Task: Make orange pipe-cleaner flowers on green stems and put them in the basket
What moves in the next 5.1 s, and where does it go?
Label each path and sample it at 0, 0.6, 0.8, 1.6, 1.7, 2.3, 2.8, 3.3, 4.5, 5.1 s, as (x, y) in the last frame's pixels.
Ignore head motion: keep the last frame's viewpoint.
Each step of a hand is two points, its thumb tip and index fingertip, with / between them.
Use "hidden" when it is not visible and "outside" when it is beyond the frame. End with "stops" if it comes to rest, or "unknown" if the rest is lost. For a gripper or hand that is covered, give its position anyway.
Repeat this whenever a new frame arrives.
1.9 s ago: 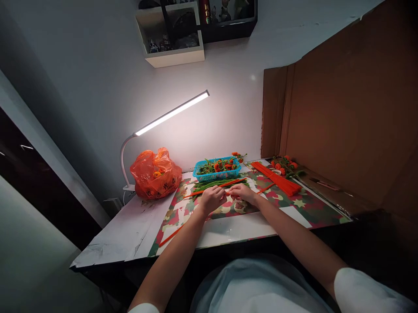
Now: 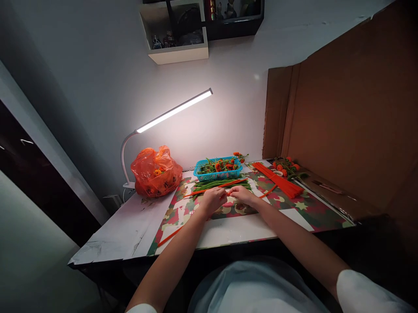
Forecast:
orange pipe cleaner: (172, 235) (172, 236) (171, 237) (170, 237) (171, 237) (206, 217) (206, 216) (204, 220) hidden (206, 218)
orange pipe cleaner: (268, 191) (264, 193) (264, 193) (262, 190) (261, 189) stops

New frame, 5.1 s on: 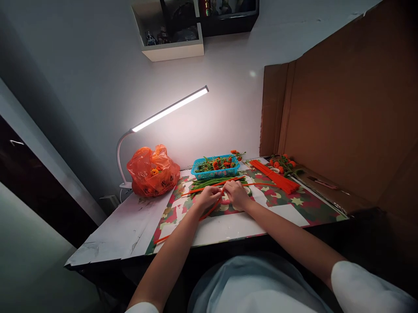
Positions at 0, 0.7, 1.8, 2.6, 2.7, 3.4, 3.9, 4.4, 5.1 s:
orange pipe cleaner: (204, 216) (203, 218) (199, 216) (174, 230) (174, 231) (172, 234) (179, 222) (225, 183) (229, 184)
orange pipe cleaner: (257, 183) (257, 184) (256, 181) (259, 185) (259, 185) (259, 182) (256, 177) (286, 170) (317, 182)
left hand: (222, 195)/(222, 199) (223, 192)/(221, 198) (225, 194)/(223, 199) (225, 193)/(224, 198) (225, 194)/(223, 198) (226, 193)/(224, 199) (228, 194)/(227, 199) (220, 190)/(220, 197) (209, 183)/(208, 191)
right hand: (226, 189)/(224, 193) (226, 188)/(224, 192) (226, 191)/(226, 194) (229, 192)/(227, 194) (229, 191)/(227, 194) (230, 190)/(228, 193) (230, 192)/(231, 195) (256, 172)/(257, 176) (251, 181)/(248, 169)

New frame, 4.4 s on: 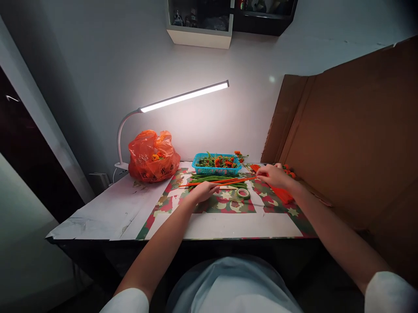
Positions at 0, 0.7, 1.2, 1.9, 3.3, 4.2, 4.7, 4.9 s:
thin wooden stick: hidden hidden (214, 184) (219, 175) (219, 171) (220, 169) (224, 177) (226, 182)
orange pipe cleaner: (225, 182) (228, 184) (255, 193) (258, 197) (255, 195) (256, 196) stops
orange pipe cleaner: (287, 180) (316, 197) (311, 198) (313, 198) (311, 192) (310, 191) stops
left hand: (219, 188)/(217, 195) (208, 179)/(206, 186) (197, 179)/(198, 176) (191, 171)/(194, 170) (212, 180)/(211, 179) (215, 176)/(210, 181) (216, 182)/(212, 184) (217, 185)/(213, 186)
right hand: (257, 176)/(258, 181) (251, 185)/(249, 172) (222, 180)/(219, 184) (226, 180)/(221, 181) (221, 183)/(218, 186) (220, 185)/(218, 189) (222, 184)/(221, 188) (222, 184)/(221, 186)

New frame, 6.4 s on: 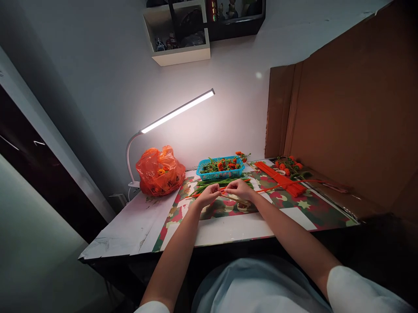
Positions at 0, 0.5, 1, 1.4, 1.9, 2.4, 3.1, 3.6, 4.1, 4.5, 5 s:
thin wooden stick: (230, 197) (223, 188) (224, 185) (225, 183) (227, 182) (228, 180) (232, 184) (234, 191) (233, 195) (229, 195) (225, 191)

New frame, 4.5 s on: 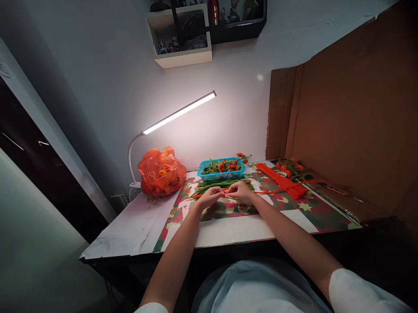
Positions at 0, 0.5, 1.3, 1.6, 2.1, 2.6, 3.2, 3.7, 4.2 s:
thin wooden stick: (230, 197) (226, 192) (225, 187) (226, 184) (229, 180) (229, 178) (230, 179) (231, 186) (232, 191)
orange pipe cleaner: (265, 193) (264, 191) (264, 187) (264, 188) (264, 188) (264, 190) (265, 191) (250, 188) (247, 190)
orange pipe cleaner: (317, 182) (316, 181) (318, 184) (318, 185) (318, 184) (318, 185) (317, 184) (319, 188) (321, 190)
left hand: (224, 194)/(220, 197) (226, 194)/(222, 196) (224, 189)/(223, 194) (222, 186)/(222, 194) (221, 183)/(220, 191) (221, 182)/(219, 190) (222, 183)/(218, 191) (223, 186)/(217, 194) (226, 188)/(221, 197)
right hand: (225, 195)/(228, 197) (227, 193)/(227, 193) (227, 188)/(226, 190) (225, 187)/(224, 189) (225, 187)/(222, 186) (225, 187)/(223, 185) (225, 189)/(227, 192) (227, 192)/(230, 194) (230, 194)/(230, 193)

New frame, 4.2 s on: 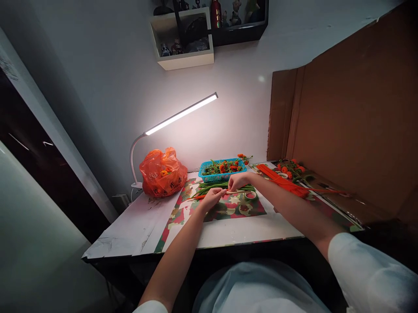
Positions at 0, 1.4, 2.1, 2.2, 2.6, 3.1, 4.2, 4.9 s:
thin wooden stick: (233, 192) (220, 185) (226, 181) (227, 180) (229, 189) (229, 203) (220, 188) (221, 188)
orange pipe cleaner: (248, 191) (255, 182) (263, 194) (263, 194) (263, 194) (263, 193) (262, 189) (262, 194)
orange pipe cleaner: (323, 191) (318, 187) (316, 186) (316, 185) (316, 185) (316, 186) (319, 191) (318, 190)
left hand: (228, 189)/(222, 198) (220, 183)/(218, 195) unknown
right hand: (231, 195)/(231, 194) (221, 186)/(221, 187) (222, 187)/(222, 188) (222, 188)/(221, 189) (222, 194)/(223, 195) (223, 197)/(223, 199) (224, 188)/(223, 191) (221, 191)/(218, 191)

